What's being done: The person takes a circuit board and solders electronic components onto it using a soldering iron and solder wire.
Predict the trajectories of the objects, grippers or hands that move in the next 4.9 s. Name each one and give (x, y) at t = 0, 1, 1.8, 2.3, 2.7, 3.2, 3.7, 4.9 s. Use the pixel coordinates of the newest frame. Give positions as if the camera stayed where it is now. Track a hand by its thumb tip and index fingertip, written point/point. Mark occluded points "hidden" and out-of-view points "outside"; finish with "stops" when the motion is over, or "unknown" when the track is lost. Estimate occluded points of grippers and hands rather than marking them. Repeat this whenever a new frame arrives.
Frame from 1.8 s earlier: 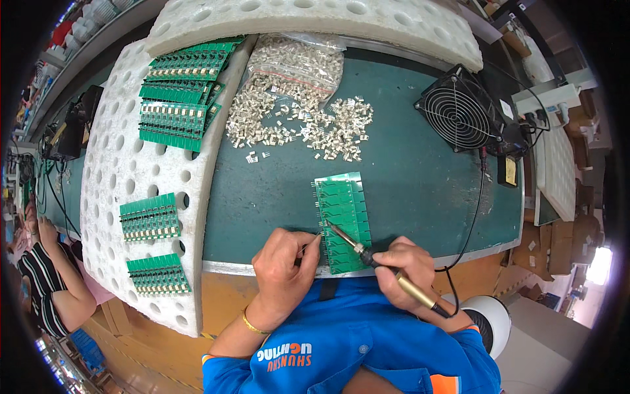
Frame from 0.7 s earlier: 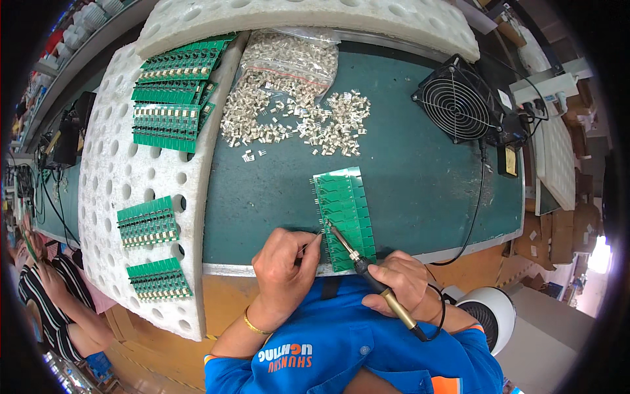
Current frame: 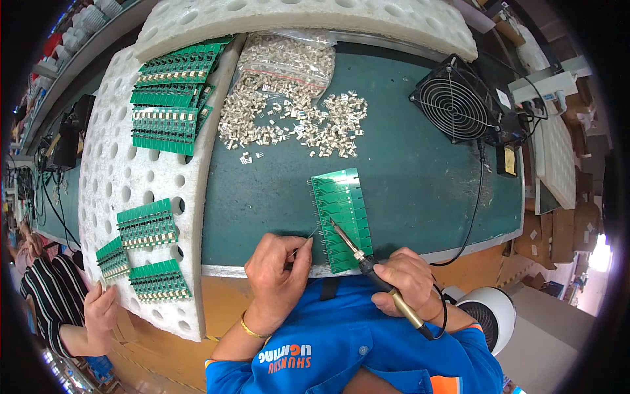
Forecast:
soldering iron with gold handle: (382, 284) (383, 271) (394, 266) (390, 279) (385, 279) (387, 275) (387, 274) (381, 285)
right hand: (361, 302)/(377, 268) (372, 270)/(378, 259) (392, 273)/(395, 255) (384, 283)/(390, 266) (373, 279)/(381, 265) (374, 273)/(381, 261) (373, 275)/(380, 261) (363, 298)/(376, 273)

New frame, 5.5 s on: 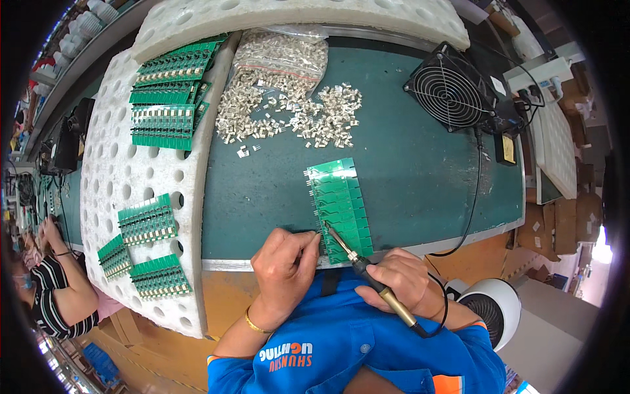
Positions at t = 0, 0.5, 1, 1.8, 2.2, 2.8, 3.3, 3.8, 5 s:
soldering iron with gold handle: (375, 283) (375, 282) (379, 282) (379, 273) (389, 273) (393, 272) (384, 271) (378, 279) (395, 272)
thin solder wire: (320, 231) (319, 229) (313, 232) (311, 233) (307, 237) (305, 239) (307, 238) hidden (304, 240)
left hand: (314, 238)/(314, 238) (314, 233)/(313, 233) (308, 238)/(304, 241) (307, 240)/(302, 242) (304, 241)/(301, 245) stops
right hand: (352, 291)/(370, 268) (353, 290)/(369, 269) (358, 291)/(374, 269) (361, 278)/(373, 261) (371, 277)/(384, 261) (379, 280)/(388, 261) (368, 279)/(379, 261) (363, 282)/(372, 269) (378, 275)/(391, 262)

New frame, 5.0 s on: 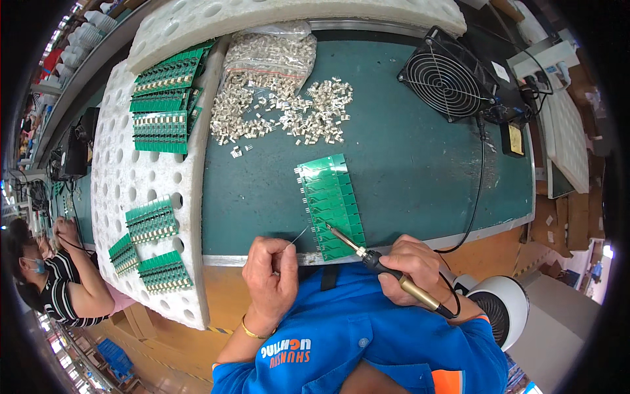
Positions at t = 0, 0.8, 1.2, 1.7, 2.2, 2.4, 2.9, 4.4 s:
soldering iron with gold handle: (389, 270) (382, 271) (382, 272) (380, 271) (376, 281) (373, 284) (372, 286) (380, 275)
thin solder wire: (298, 236) (310, 235) (312, 238) (313, 236) (313, 239) (313, 239) (313, 242) (304, 238)
left hand: (290, 244)/(285, 249) (304, 244)/(300, 245) (307, 244)/(304, 245) (307, 243)/(304, 244) (308, 246)/(306, 245) (307, 246)/(305, 246) (309, 249)/(306, 246) (300, 246)/(296, 243)
right hand: (372, 273)/(384, 259) (367, 272)/(377, 259) (366, 271)/(375, 258) (364, 271)/(375, 259) (360, 279)/(369, 270) (356, 285)/(367, 273) (352, 293)/(366, 275) (364, 275)/(375, 264)

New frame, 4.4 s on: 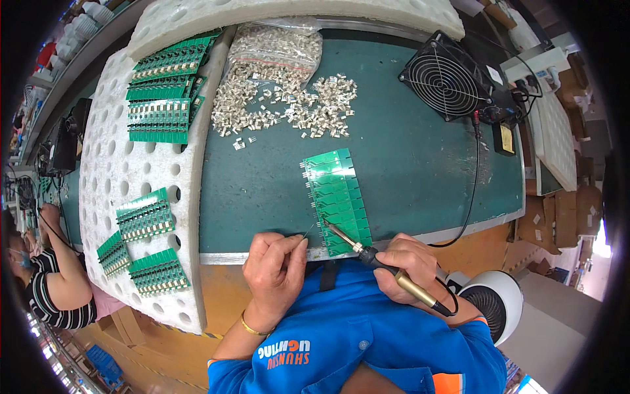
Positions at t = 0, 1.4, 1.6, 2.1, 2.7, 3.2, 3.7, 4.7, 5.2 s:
soldering iron with gold handle: (386, 268) (382, 277) (389, 276) (382, 250) (382, 237) (398, 243) (400, 249) (389, 254) (386, 255)
thin solder wire: (307, 233) hidden (305, 251) hidden hidden (302, 231) (307, 224) (313, 222) (313, 221)
green circuit board panel: (337, 202) hidden (336, 201) (335, 201) (332, 189) (333, 181) stops
right hand: (369, 268)/(381, 257) (367, 276)/(376, 265) (375, 275)/(385, 267) (361, 284)/(367, 258) (364, 244)/(369, 233) (391, 269)/(388, 241) (386, 253)/(389, 239) (374, 254)/(379, 245) (373, 254)/(379, 247)

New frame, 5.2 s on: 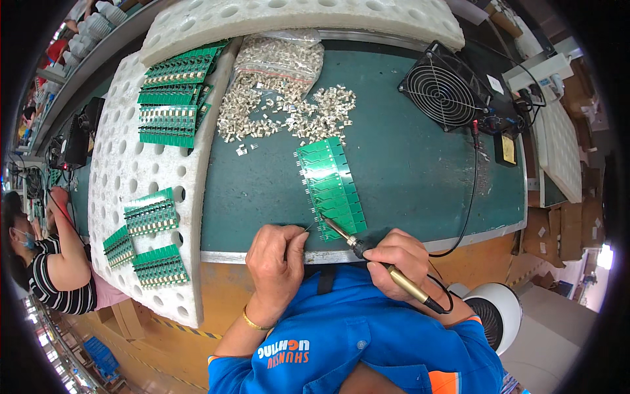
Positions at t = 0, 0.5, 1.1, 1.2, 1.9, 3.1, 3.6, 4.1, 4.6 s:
right hand: (366, 261)/(371, 254) (364, 271)/(370, 260) (362, 277)/(368, 260) (362, 273)/(367, 259) (360, 277)/(367, 261) (358, 283)/(371, 263) (364, 267)/(371, 254) (372, 266)/(378, 256) (375, 267)/(383, 256)

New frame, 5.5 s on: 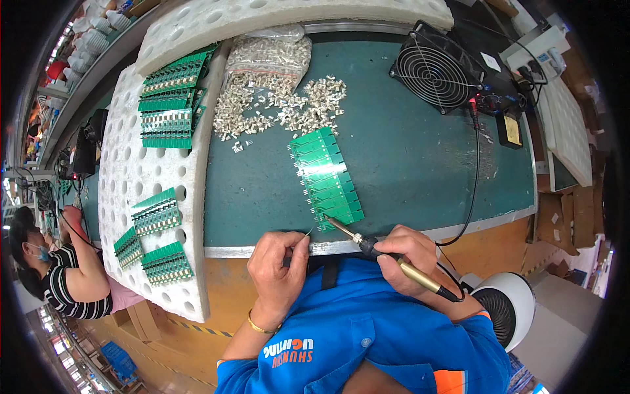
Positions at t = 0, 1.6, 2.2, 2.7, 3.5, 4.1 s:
soldering iron with gold handle: (388, 256) (390, 245) (391, 245) (390, 247) (381, 268) (382, 269)
right hand: (375, 258)/(381, 246) (380, 247)/(381, 237) (382, 246)/(384, 236) (382, 248)/(382, 237) (362, 277)/(374, 258) (365, 280)/(375, 259)

